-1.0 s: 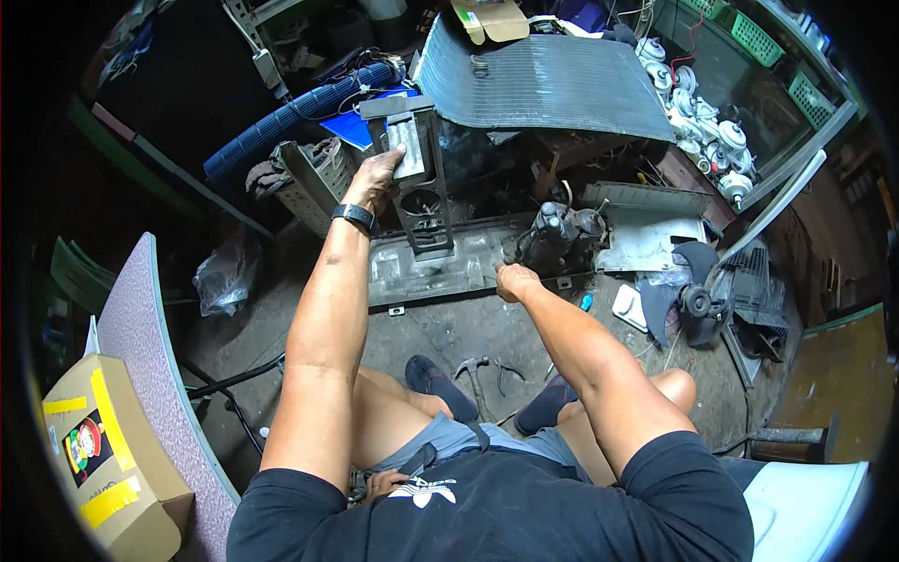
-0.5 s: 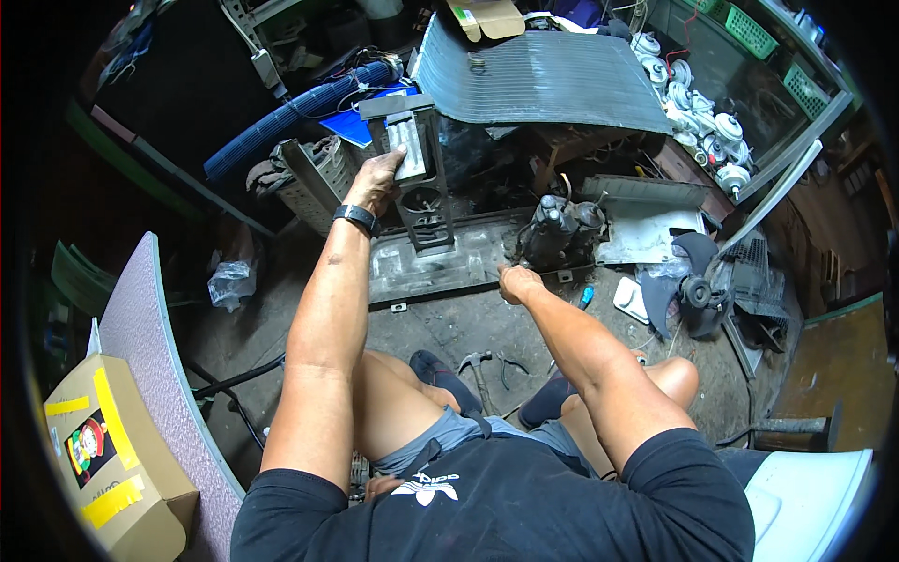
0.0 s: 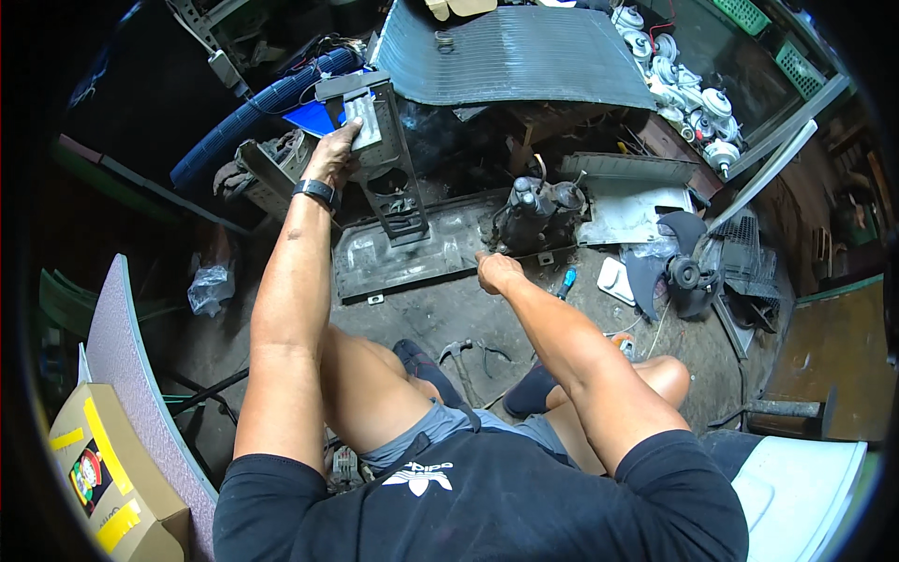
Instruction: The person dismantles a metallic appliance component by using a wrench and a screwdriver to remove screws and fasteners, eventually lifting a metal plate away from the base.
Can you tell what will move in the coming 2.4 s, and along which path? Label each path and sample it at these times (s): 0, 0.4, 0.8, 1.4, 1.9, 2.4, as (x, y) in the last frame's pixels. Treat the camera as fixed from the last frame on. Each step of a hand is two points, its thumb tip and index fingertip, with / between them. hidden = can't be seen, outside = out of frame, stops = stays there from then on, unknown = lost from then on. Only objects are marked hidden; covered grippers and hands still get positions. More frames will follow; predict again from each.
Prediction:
metal fan motor bracket: (375, 149) (380, 147) (374, 158) (400, 156) (398, 141) (515, 239)
blue-handled screwdriver: hidden hidden hidden hidden (506, 295) (589, 294)
left hand: (362, 118)/(367, 132) (364, 120)/(371, 134) (360, 131)/(369, 143) (390, 142)/(399, 156) (391, 163)/(398, 188) (512, 311)/(507, 315)
right hand: (493, 277)/(483, 263) (494, 267)/(481, 253) (472, 263)/(463, 255) (474, 267)/(470, 257) (502, 300)/(514, 285) (615, 308)/(601, 308)

